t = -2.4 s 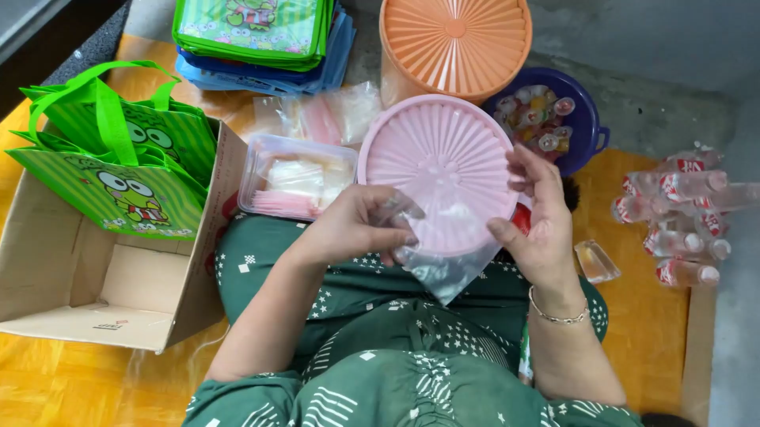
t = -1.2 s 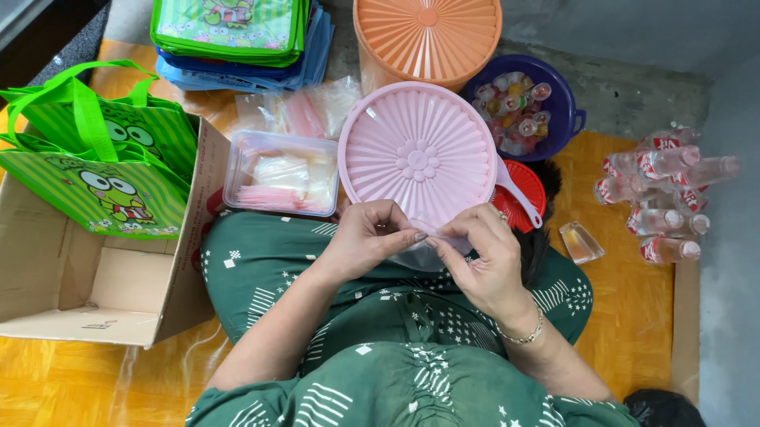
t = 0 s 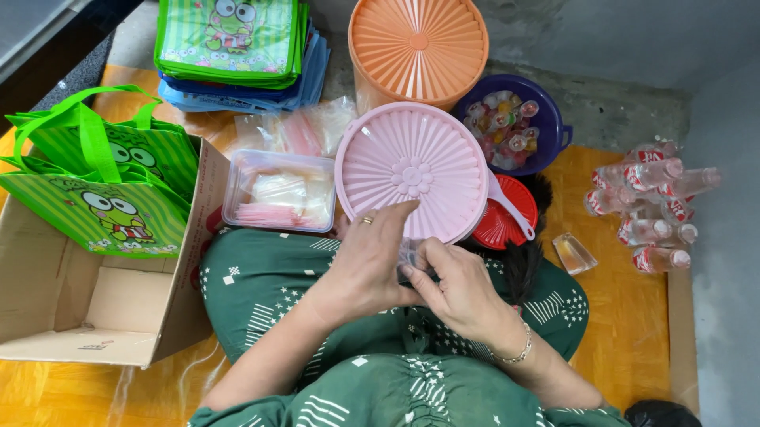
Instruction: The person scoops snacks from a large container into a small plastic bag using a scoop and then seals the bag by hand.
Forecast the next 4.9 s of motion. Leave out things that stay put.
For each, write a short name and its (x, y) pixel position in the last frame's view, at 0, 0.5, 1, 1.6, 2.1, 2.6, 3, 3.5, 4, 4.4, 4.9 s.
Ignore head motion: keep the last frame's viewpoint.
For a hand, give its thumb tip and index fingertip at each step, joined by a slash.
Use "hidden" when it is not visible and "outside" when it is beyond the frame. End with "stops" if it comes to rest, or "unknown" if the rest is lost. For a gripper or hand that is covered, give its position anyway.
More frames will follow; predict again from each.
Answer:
small clear zip bag: (410, 257) (373, 224) (356, 215) (353, 220) (342, 211) (314, 183) (329, 176) (325, 120) (332, 70) (332, 79) (349, 65)
round orange ribbed lid: (419, 43) (419, 43) (418, 44) (421, 29) (488, 21) (415, 183) stops
pink plastic scoop: (506, 204) (506, 204) (506, 204) (506, 204) (506, 204) (506, 204) (498, 190) (518, 172) (438, 32) (426, 62) (422, 76)
left hand: (422, 296)/(417, 199) (390, 241)/(381, 191) (371, 228)/(361, 187) (369, 233)/(359, 194) (365, 221)/(350, 187) (349, 194)/(321, 151) (362, 188)/(336, 145) (358, 134)/(327, 89) (365, 77)/(332, 45) (364, 88)/(333, 56) (380, 75)/(350, 41)
right hand: (407, 266)/(423, 272) (470, 113)/(474, 113) (484, 73)/(482, 85) (490, 56)/(496, 62) (572, 60)/(579, 71) (489, 188)/(491, 193) (504, 195)/(520, 193) (536, 186)/(532, 183) (462, 56)/(450, 40) (432, 65)/(436, 72) (428, 73)/(427, 80)

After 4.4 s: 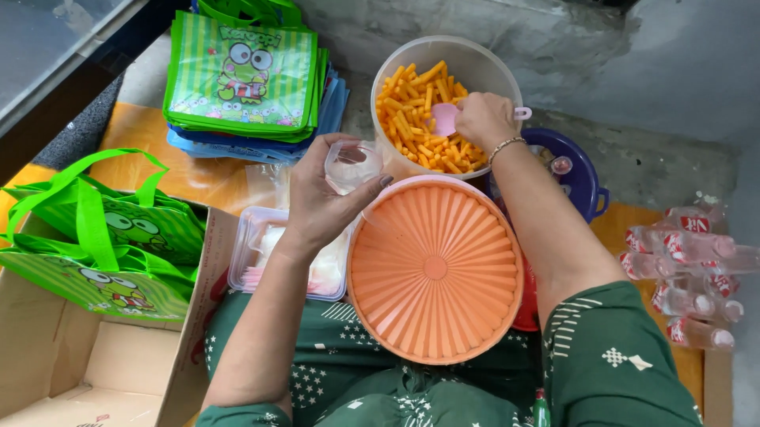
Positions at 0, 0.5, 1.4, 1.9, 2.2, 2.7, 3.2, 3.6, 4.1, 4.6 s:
small clear zip bag: (354, 167) (374, 151) (383, 127) (439, 79) (462, 83) (453, 91) (449, 85) (450, 85) (459, 77) (455, 97)
pink plastic scoop: (454, 117) (449, 128) (458, 117) (522, 60) (527, 47) (495, 51) (493, 48) (490, 48) (504, 37) (489, 31)
left hand: (389, 179)/(356, 141) (408, 164)/(376, 124) (416, 136)/(387, 108) (471, 93)/(437, 68) (491, 100)/(453, 81) (474, 105)/(448, 75) (470, 97)/(441, 65) (473, 96)/(442, 62) (492, 83)/(455, 50) (472, 95)/(465, 63)
right hand: (459, 116)/(463, 120) (454, 121)/(452, 126) (457, 111)/(451, 116) (533, 50)/(527, 49) (534, 40)/(531, 47) (509, 47)/(511, 55) (510, 58)/(501, 48) (495, 66)/(492, 53) (471, 67)/(488, 84) (468, 73)/(485, 72)

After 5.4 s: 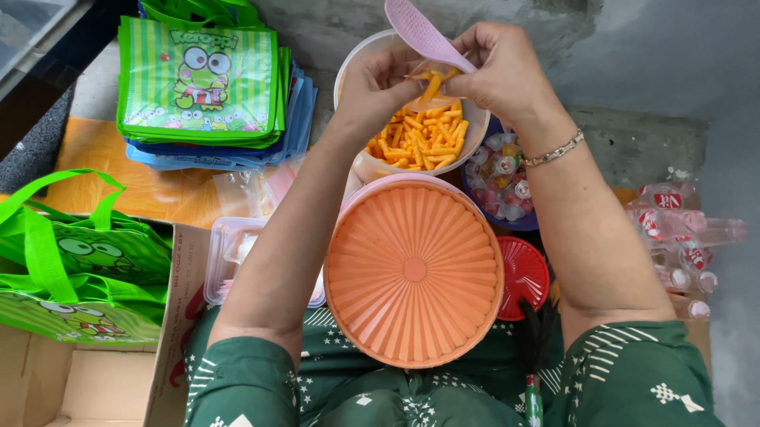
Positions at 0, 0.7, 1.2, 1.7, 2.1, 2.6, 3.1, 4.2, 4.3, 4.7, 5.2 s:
small clear zip bag: (430, 88) (418, 89) (415, 123) (428, 133) (409, 138) (408, 133) (421, 124) (324, 110) (317, 113) (324, 116) (327, 124)
pink plastic scoop: (425, 36) (436, 35) (427, 65) (429, 81) (423, 93) (427, 70) (422, 70) (433, 89) (425, 79) (412, 90) (397, 101)
left hand: (424, 84)/(434, 54) (434, 114)/(405, 45) (423, 117)/(429, 101) (428, 132)/(436, 118) (409, 101)/(404, 120) (426, 116)/(391, 112) (412, 111)/(402, 74) (365, 133)/(321, 107) (359, 136)/(314, 115) (356, 134)/(308, 111) (359, 139)/(316, 134)
right hand: (444, 89)/(450, 61) (440, 87)/(449, 70) (432, 98)/(444, 90) (439, 106)/(447, 110) (442, 115)/(447, 102) (448, 100)/(464, 99) (461, 92)/(469, 89) (454, 96)/(448, 88) (449, 91)/(440, 78) (430, 94)/(424, 95) (416, 104)/(399, 97)

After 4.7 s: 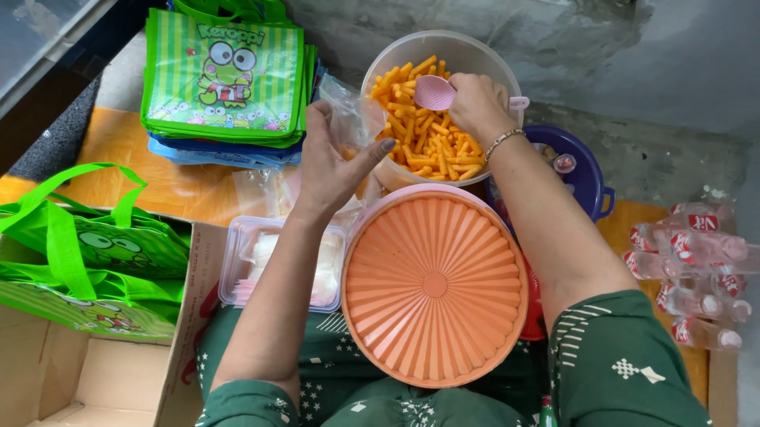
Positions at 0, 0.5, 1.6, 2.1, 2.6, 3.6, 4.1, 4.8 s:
small clear zip bag: (354, 121) (357, 130) (352, 131) (357, 114) (360, 112) (366, 128) stops
pink plastic scoop: (442, 94) (425, 104) (423, 136) (432, 117) (464, 84) (458, 141) (452, 151) (445, 132)
left hand: (387, 141)/(337, 115) (390, 147)/(345, 139) (388, 145)/(328, 97) (400, 124)/(332, 74) (401, 124)/(333, 76) (404, 140)/(340, 90) stops
right hand: (460, 99)/(453, 100) (444, 109)/(427, 100) (433, 138)/(421, 136) (455, 113)/(446, 126) (480, 96)/(478, 91) (460, 134)/(470, 136) (449, 146)/(453, 150) (453, 127)/(448, 131)

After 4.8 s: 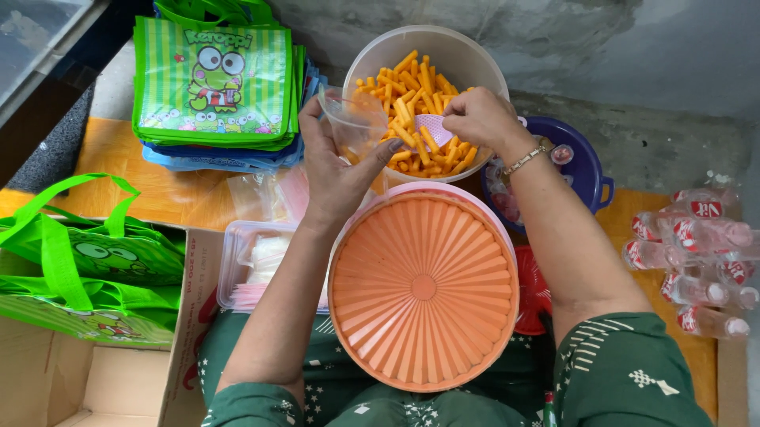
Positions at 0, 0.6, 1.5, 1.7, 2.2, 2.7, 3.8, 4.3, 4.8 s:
small clear zip bag: (355, 128) (411, 79) (430, 98) (430, 96) (409, 82) (428, 111) (428, 130) (422, 123) (389, 113)
pink plastic scoop: (437, 128) (472, 66) (452, 80) (446, 76) (441, 26) (439, 33) (443, 113) (426, 114) (443, 74)
left hand: (396, 142)/(328, 90) (441, 99)/(394, 47) (454, 123)/(416, 85) (449, 122)/(417, 83) (421, 89)/(389, 66) (437, 113)/(420, 75) (426, 166)/(426, 126) (440, 171)/(417, 108) (399, 127)/(400, 118)
right hand: (445, 122)/(441, 127) (502, 68)/(487, 75) (475, 70)/(474, 75) (465, 75)/(474, 86) (447, 53)/(470, 28) (446, 69)/(466, 64) (446, 130)/(456, 122) (446, 126)/(436, 114) (441, 114)/(452, 68)

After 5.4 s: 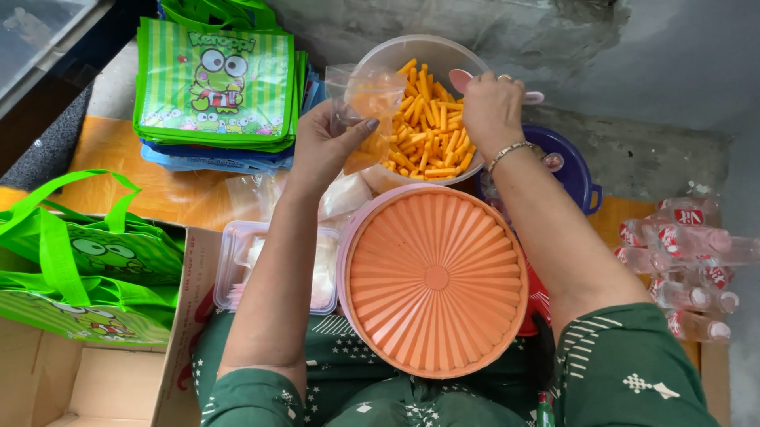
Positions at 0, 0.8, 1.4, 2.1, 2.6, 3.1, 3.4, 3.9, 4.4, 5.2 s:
small clear zip bag: (366, 114) (372, 123) (374, 129) (373, 134) (339, 127) (336, 113) (362, 109) (407, 97) (409, 114) (407, 130)
pink plastic scoop: (465, 82) (440, 136) (419, 135) (419, 147) (415, 123) (431, 103) (454, 87) (490, 30) (459, 61) (444, 77)
left hand: (379, 123)/(362, 120) (385, 134)/(377, 135) (393, 142)/(379, 143) (391, 147)/(381, 148) (353, 131)/(344, 127) (348, 125)/(333, 121) (374, 122)/(357, 113) (418, 109)/(402, 100) (422, 121)/(419, 101) (419, 93)/(421, 102)
right hand: (475, 93)/(478, 90) (446, 136)/(448, 133) (415, 136)/(411, 131) (417, 147)/(414, 144) (423, 128)/(417, 123) (439, 107)/(432, 101) (463, 91)/(453, 97) (500, 32)/(492, 30) (482, 68)/(470, 72) (457, 81)/(473, 96)

